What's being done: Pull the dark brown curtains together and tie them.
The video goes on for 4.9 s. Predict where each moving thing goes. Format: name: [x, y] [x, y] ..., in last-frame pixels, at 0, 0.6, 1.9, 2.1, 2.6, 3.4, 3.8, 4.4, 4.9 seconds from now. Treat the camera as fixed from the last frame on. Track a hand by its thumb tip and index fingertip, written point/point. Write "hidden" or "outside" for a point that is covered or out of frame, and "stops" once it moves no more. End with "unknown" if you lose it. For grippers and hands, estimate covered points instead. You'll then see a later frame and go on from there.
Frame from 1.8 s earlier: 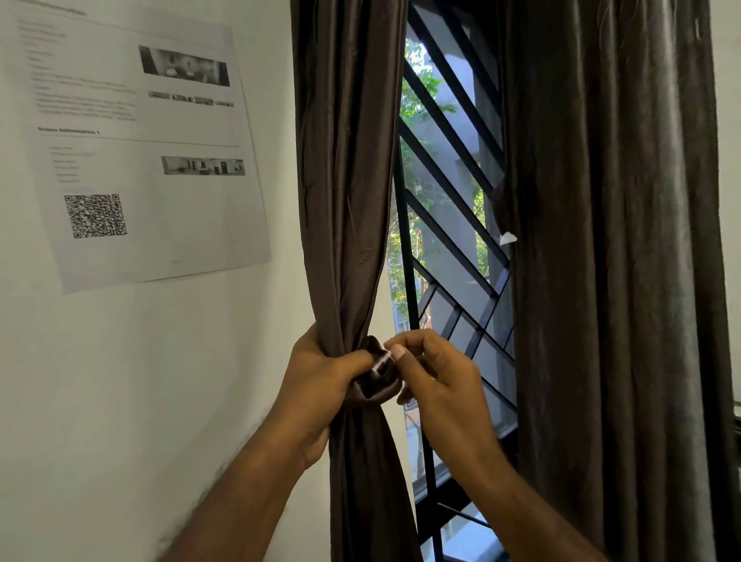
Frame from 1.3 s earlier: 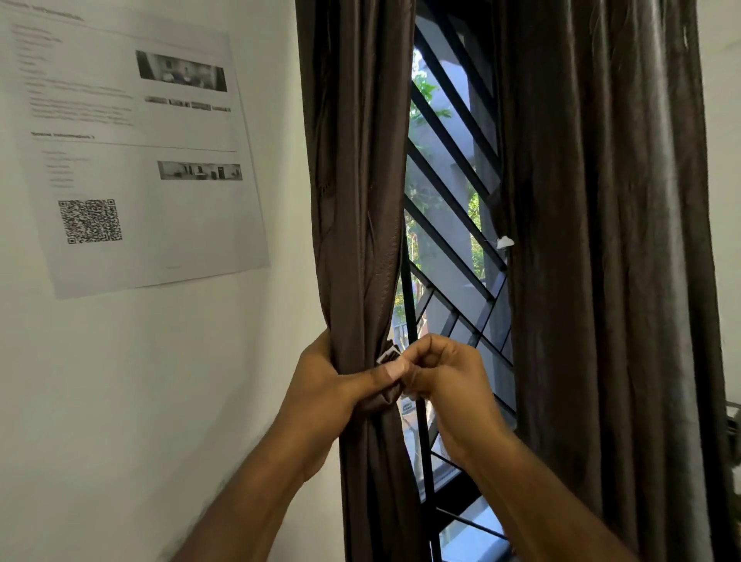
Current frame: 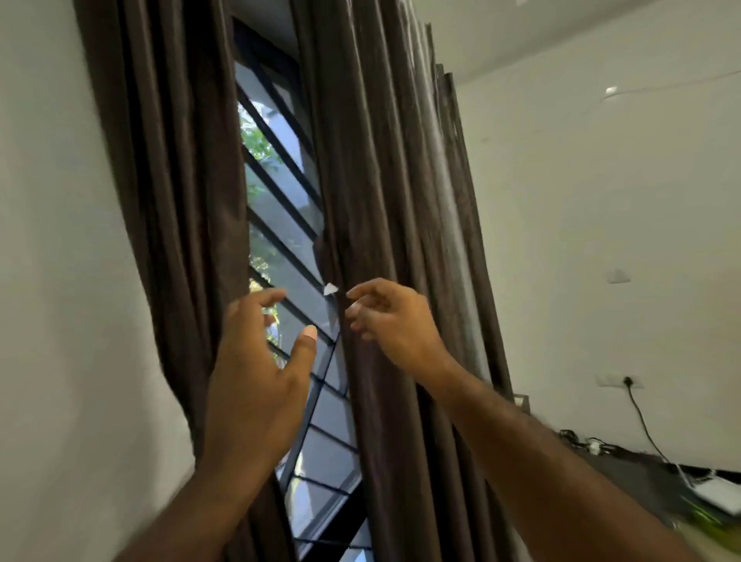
dark brown curtain: [388, 267] [388, 267] [396, 173] [343, 172] [389, 167] [395, 167] [334, 164] [400, 196] [400, 193]
left hand: [311, 327]/[291, 294] [406, 277]/[373, 231] [362, 239]/[357, 228] [317, 230]/[311, 221] [353, 215]/[341, 208] [367, 236]/[370, 216] [321, 221]/[323, 185] [325, 247]/[318, 232] [371, 199]/[373, 214]
right hand: [357, 311]/[350, 304] [430, 253]/[435, 249] [383, 229]/[380, 208] [320, 219]/[306, 204] [357, 200]/[346, 203] [365, 193]/[357, 210] [313, 160]/[298, 182] [382, 202]/[381, 187] [356, 223]/[358, 196]

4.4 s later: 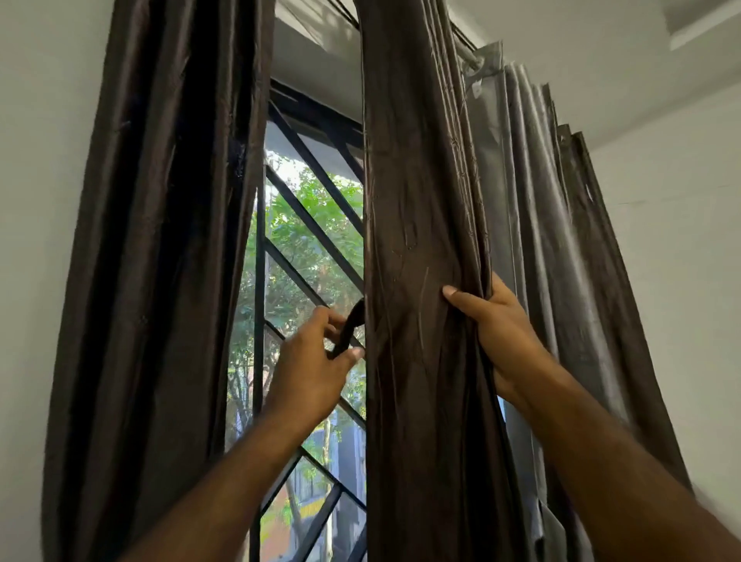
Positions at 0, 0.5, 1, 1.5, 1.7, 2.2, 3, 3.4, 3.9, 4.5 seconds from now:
dark brown curtain: [426, 290] [412, 287] [420, 295] [432, 297] [429, 304] [414, 310] [421, 308] [417, 306] [417, 305] [415, 300]
left hand: [361, 347]/[351, 326] [420, 285]/[424, 307] [346, 308]/[354, 302] [392, 297]/[432, 307] [437, 303]/[406, 248] [437, 315]/[438, 304] [442, 300]/[432, 303] [442, 296]/[437, 301] [444, 287]/[430, 300] [437, 284]/[429, 295]
right hand: [444, 289]/[448, 266] [397, 319]/[405, 279] [432, 295]/[405, 312] [427, 300]/[403, 317] [415, 310]/[411, 312] [418, 323]/[415, 341] [459, 310]/[472, 298] [463, 315]/[468, 303] [454, 287]/[455, 279] [446, 302]/[445, 284]

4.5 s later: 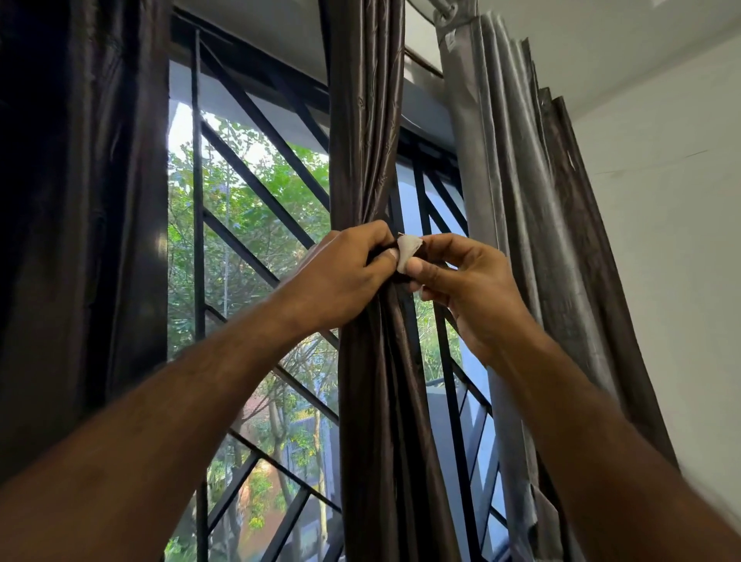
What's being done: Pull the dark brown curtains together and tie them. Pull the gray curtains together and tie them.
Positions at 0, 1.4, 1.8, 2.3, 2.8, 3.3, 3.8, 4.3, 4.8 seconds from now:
dark brown curtain: [368, 267] [369, 270] [369, 269] [377, 273] [380, 290] [395, 296] [404, 270] stops
gray curtain: [533, 272] [533, 272] [533, 272] [533, 272] [533, 272] [533, 272] [533, 272] [554, 294] [526, 289]
left hand: [400, 249]/[390, 264] [383, 269]/[398, 268] [420, 291]/[402, 265] [401, 281]/[403, 285] [428, 306]/[425, 259] [429, 279]/[435, 244] [494, 261]/[501, 235] [554, 306]/[524, 295] [538, 313]/[521, 267]
right hand: [409, 269]/[410, 250] [411, 266]/[402, 263] [411, 276]/[410, 250] [423, 279]/[417, 273] [422, 291]/[424, 271] [431, 306]/[435, 277] [508, 318]/[487, 279] [611, 292]/[605, 283] [571, 305]/[577, 296]

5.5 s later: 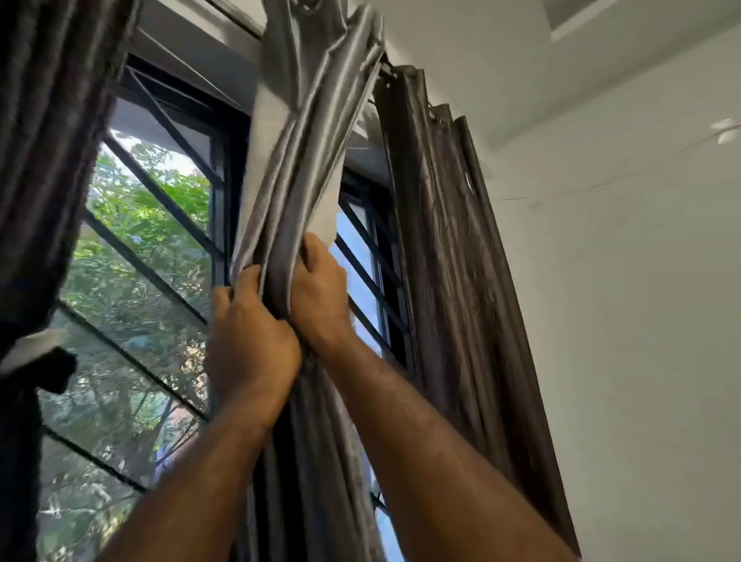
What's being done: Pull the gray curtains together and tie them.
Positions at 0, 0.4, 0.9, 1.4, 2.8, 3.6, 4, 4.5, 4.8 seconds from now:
gray curtain: [289, 278] [338, 276] [357, 282] [372, 284] [379, 277] [337, 360] [331, 462] [338, 520] [364, 518]
left hand: [266, 315]/[258, 264] [347, 299]/[308, 286] [344, 307]/[323, 313] [401, 316]/[373, 327] [380, 317]/[377, 306] [343, 422]/[301, 313] [335, 550]/[347, 449] outside outside
right hand: [289, 251]/[280, 263] [370, 280]/[355, 293] [382, 293]/[371, 293] [383, 285]/[390, 316] [371, 269]/[369, 297] [316, 345]/[304, 354] [345, 534]/[331, 489] outside outside

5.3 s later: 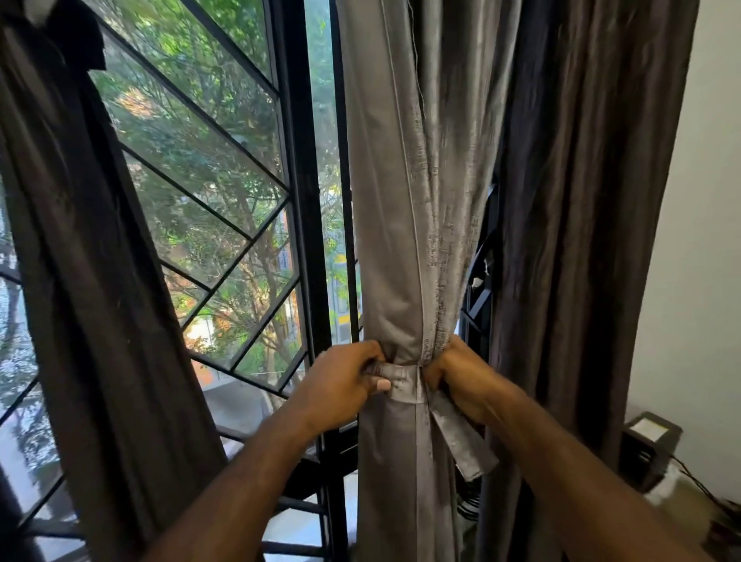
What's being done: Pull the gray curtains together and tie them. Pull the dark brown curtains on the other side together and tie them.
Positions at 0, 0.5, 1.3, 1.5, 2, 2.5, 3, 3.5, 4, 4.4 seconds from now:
gray curtain: [417, 267] [424, 259] [402, 255] [388, 259] [394, 267] [388, 263] [388, 263] [387, 259] [386, 258] [399, 244]
left hand: [386, 381]/[381, 376] [401, 366]/[395, 347] [426, 336]/[413, 321] [409, 332]/[397, 313] [429, 356]/[414, 331] [410, 350]/[409, 326] [416, 348]/[415, 326] [428, 342]/[409, 322] [431, 338]/[407, 315] [422, 317]/[373, 281]
right hand: [433, 389]/[397, 353] [437, 388]/[400, 343] [395, 418]/[419, 347] [450, 406]/[454, 402] [477, 383]/[467, 368] [444, 355]/[447, 336] [433, 356]/[429, 357] [438, 355]/[434, 353] [432, 348]/[428, 343] [431, 326]/[419, 323]

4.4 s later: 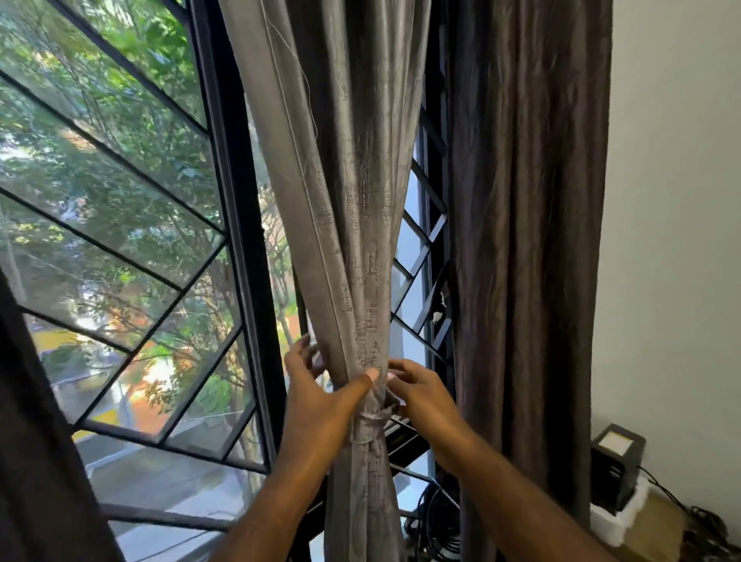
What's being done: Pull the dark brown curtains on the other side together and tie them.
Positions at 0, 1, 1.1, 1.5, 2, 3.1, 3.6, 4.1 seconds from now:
gray curtain: [347, 284] [330, 226] [328, 220] [321, 195] stops
dark brown curtain: [524, 284] [524, 284] [617, 122] [605, 96] [557, 53] [618, 25] [566, 125] [533, 201]
left hand: [371, 368]/[316, 331] [549, 187]/[516, 128] [531, 191]/[520, 123] [523, 180]/[514, 139] [471, 178]/[467, 136] [507, 167]/[509, 112] [501, 220]/[482, 186] [457, 288]/[440, 266]
right hand: [385, 373]/[373, 369] [627, 181]/[647, 177] [612, 179]/[638, 173] [584, 171]/[580, 173] [496, 119]/[490, 114] [541, 123]/[530, 126] [525, 167]/[515, 153] [527, 200]/[562, 143]

